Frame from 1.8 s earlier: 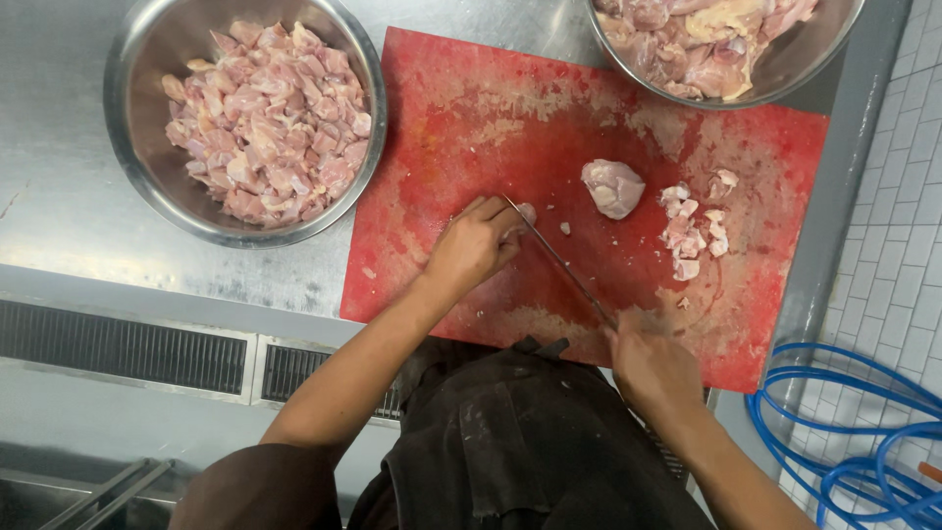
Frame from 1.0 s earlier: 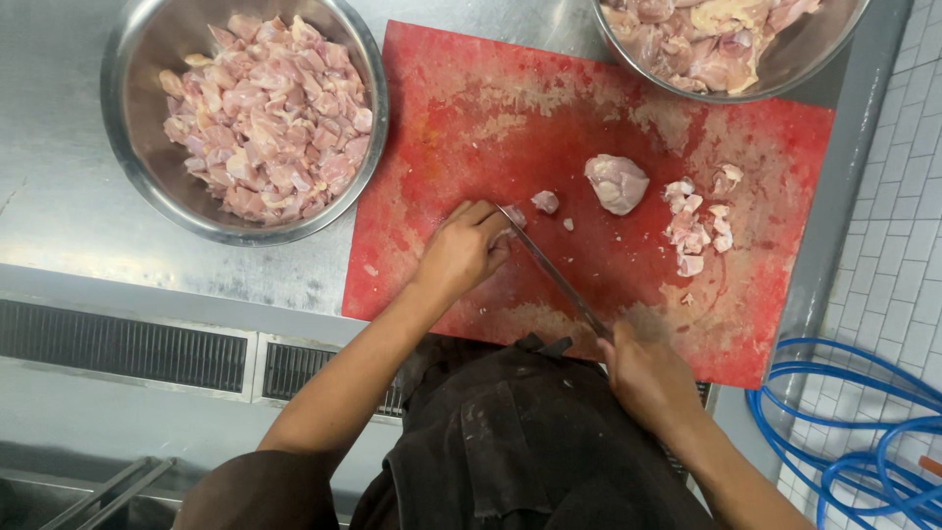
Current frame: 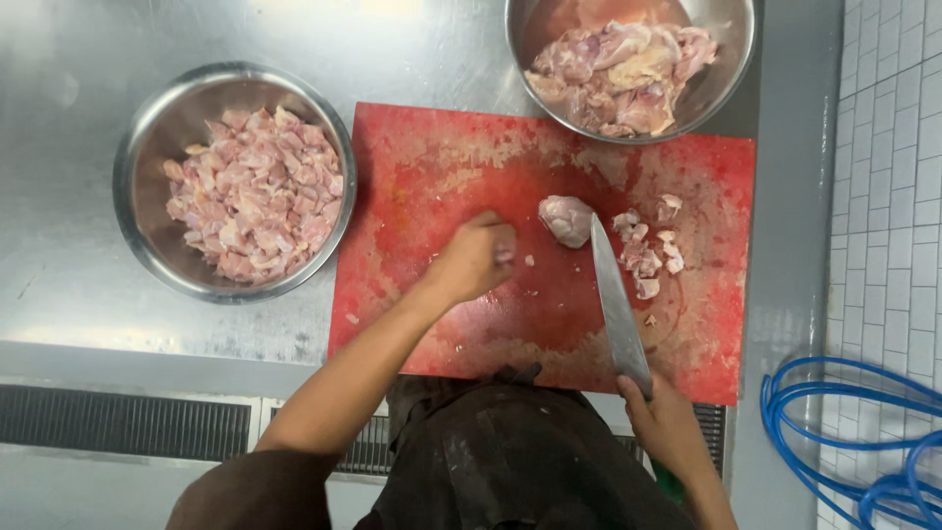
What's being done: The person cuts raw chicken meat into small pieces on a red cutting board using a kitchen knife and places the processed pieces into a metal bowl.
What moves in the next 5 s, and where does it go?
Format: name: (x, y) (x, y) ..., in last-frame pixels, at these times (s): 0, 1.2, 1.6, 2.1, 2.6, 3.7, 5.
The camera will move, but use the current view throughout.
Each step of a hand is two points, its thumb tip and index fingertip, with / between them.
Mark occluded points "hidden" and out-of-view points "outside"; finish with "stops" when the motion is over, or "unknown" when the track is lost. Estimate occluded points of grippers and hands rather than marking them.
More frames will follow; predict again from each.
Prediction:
kitchen knife with green handle: (623, 327) (650, 336) (582, 317) (613, 322) (564, 322) (494, 271) (532, 299)
rounded raw chicken chunk: (567, 219) (563, 222) (524, 210) (512, 269) (501, 273) (491, 263) (542, 238)
left hand: (503, 265)/(505, 249) (569, 231)/(556, 216) (520, 205)/(524, 190) (504, 287)/(515, 277) (484, 296)/(496, 282) (464, 296)/(479, 278) (468, 288)/(472, 268)
right hand: (624, 381)/(632, 392) (642, 392)/(643, 396) (606, 371)/(610, 368) (624, 375)/(629, 375) (607, 374)/(622, 374) (541, 306)/(566, 303) (567, 338)/(586, 337)

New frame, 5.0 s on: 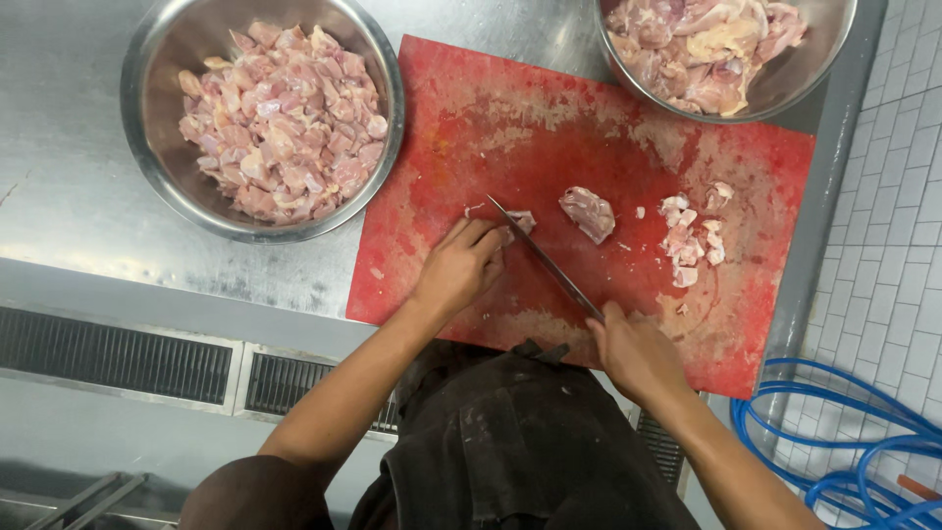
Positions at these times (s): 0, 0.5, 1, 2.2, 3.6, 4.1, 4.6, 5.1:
kitchen knife with green handle: (559, 274) (553, 296) (570, 304) (658, 321) (591, 318) (598, 290) (542, 257) (634, 316)
rounded raw chicken chunk: (587, 213) (587, 213) (587, 213) (600, 220) (544, 218) (560, 205) stops
left hand: (498, 254)/(507, 233) (489, 255)/(499, 236) (480, 236)/(477, 214) (579, 219)/(588, 207) (522, 219)/(521, 210) (516, 242)/(522, 218) (508, 245)/(513, 232) (521, 239)/(530, 214)
right hand: (592, 318)/(610, 319) (585, 338)/(602, 338) (599, 345)/(611, 356) (653, 373)/(651, 395) (615, 367)/(624, 371) (617, 338)/(626, 336) (573, 309)/(594, 314) (656, 379)/(660, 379)

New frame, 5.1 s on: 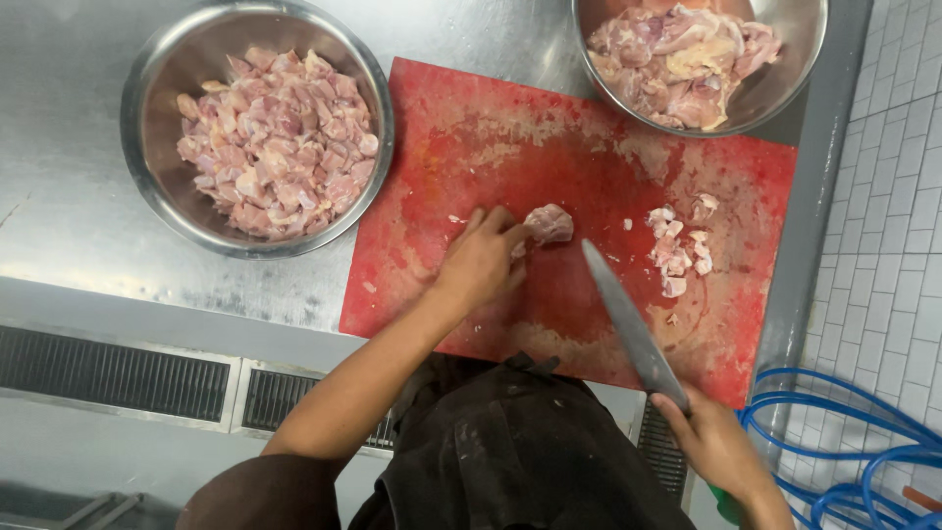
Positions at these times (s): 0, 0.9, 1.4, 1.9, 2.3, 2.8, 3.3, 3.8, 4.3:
kitchen knife with green handle: (633, 334) (654, 321) (642, 329) (592, 315) (547, 253) (599, 307) (563, 307) (611, 338) (653, 342)
rounded raw chicken chunk: (548, 224) (569, 233) (552, 250) (543, 244) (543, 237) (578, 245) (578, 245) (578, 245) (591, 256)
left hand: (518, 259)/(526, 234) (560, 229)/(554, 200) (540, 266)/(552, 245) (524, 275)/(534, 261) (523, 259)/(540, 242) (507, 262)/(515, 241) (508, 269)/(515, 255) (524, 265)/(529, 236) (584, 258)/(593, 252)
right hand: (656, 398)/(661, 398) (652, 383)/(657, 405) (644, 389)/(647, 401) (627, 367)/(643, 369) (575, 304)/(593, 307) (617, 362)/(628, 360) (589, 357)/(608, 361) (631, 391)/(638, 390) (660, 401)/(664, 405)

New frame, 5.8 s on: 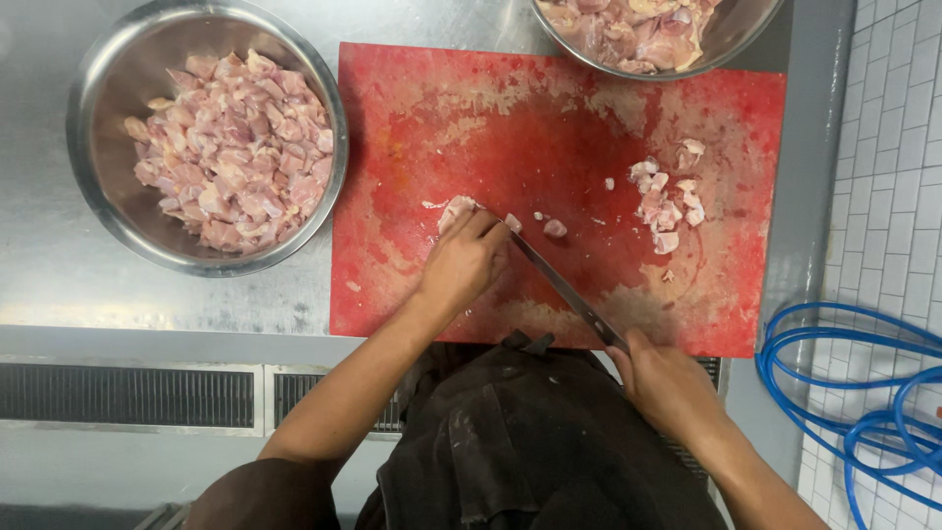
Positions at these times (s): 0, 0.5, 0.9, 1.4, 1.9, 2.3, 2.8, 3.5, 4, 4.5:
kitchen knife with green handle: (574, 300) (576, 303) (604, 283) (574, 275) (627, 265) (647, 276) (667, 284) (689, 298) (610, 268) (561, 269)
raw chicken piece with skin: hidden hidden hidden hidden hidden hidden outside outside (504, 217) (499, 214)
handful of diced chicken: hidden (536, 228) (542, 223) (456, 200) (248, 159) hidden hidden hidden hidden hidden
left hand: (501, 245)/(508, 230) (456, 222)/(458, 192) (539, 249)/(524, 215) (458, 212)/(454, 192) (282, 162)/(261, 134) (229, 191)/(207, 169) (626, 14)/outside outside (509, 274)/(521, 254) (497, 265)/(506, 243)
right hand: (612, 349)/(632, 349) (605, 349)/(615, 342) (613, 343)/(622, 362) (596, 335)/(602, 351) (633, 330)/(640, 356) (645, 337)/(648, 359) (663, 349)/(662, 369) (677, 358)/(671, 372) (632, 330)/(639, 333) (605, 313)/(625, 310)

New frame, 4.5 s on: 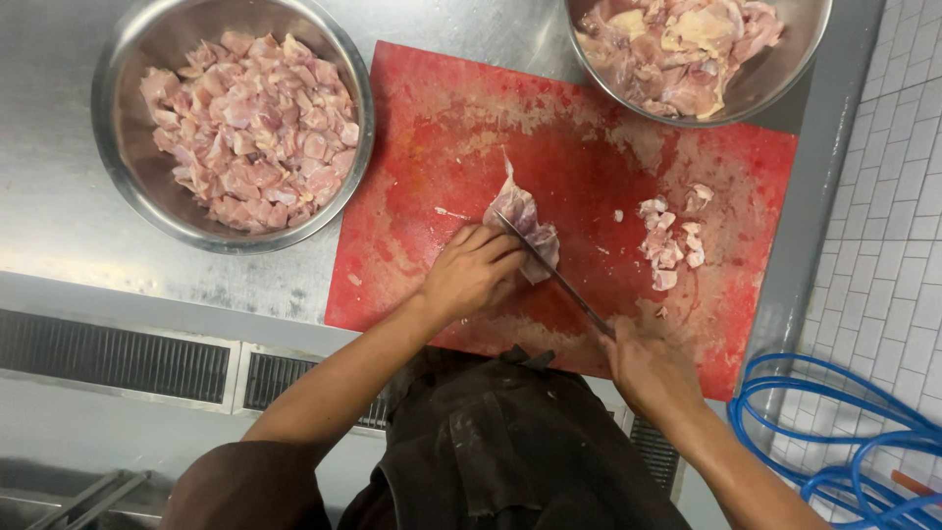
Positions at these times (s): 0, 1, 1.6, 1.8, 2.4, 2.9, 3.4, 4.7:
kitchen knife with green handle: (567, 289) (573, 271) (559, 302) (544, 289) (553, 298) (508, 261) (548, 297) (499, 279)
raw chicken piece with skin: (521, 228) (546, 208) stops
left hand: (508, 276)/(520, 256) (470, 220)/(462, 210) (486, 265)/(492, 249) (483, 263)/(490, 250) (476, 271)/(482, 250) (471, 268)/(475, 250) (477, 262)/(477, 241) (456, 273)/(461, 259)
right hand: (605, 337)/(623, 337) (600, 324)/(621, 323) (600, 362)/(618, 358) (576, 338)/(596, 338) (590, 355)/(606, 347) (545, 316)/(566, 313) (588, 353)/(606, 347) (536, 325)/(557, 323)

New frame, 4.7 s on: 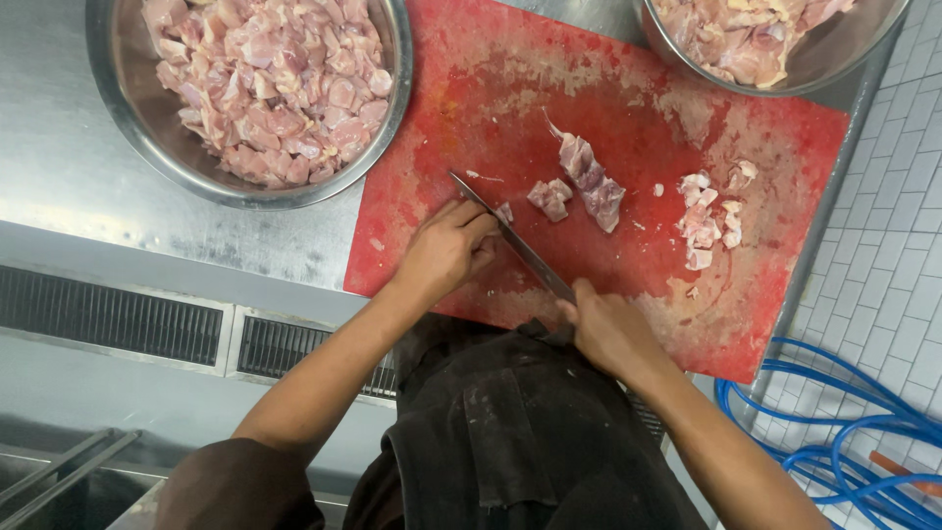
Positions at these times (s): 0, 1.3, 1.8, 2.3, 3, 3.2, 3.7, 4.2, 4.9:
kitchen knife with green handle: (527, 253) (668, 271) (655, 268) (652, 268) (606, 270) (586, 277) (538, 205) (572, 252) (522, 222)
raw chicken piece with skin: (590, 181) (590, 181) (601, 186) (608, 195) (570, 191) (570, 187) (569, 179) stops
handful of diced chicken: (549, 199) (339, 76) hidden hidden hidden hidden hidden hidden hidden
left hand: (486, 244)/(493, 230) (368, 73)/(349, 72) (582, 160)/(585, 131) (607, 181)/(598, 163) (518, 224)/(530, 208) (520, 222)/(533, 206) (518, 219)/(533, 202) (494, 217)/(493, 196) (493, 208)/(497, 192)
right hand: (563, 303)/(583, 302) (656, 332)/(659, 352) (645, 332)/(649, 354) (645, 328)/(647, 349) (631, 334)/(641, 333) (612, 339)/(625, 337) (564, 269)/(581, 275) (591, 306)/(607, 306) (557, 283)/(575, 286)

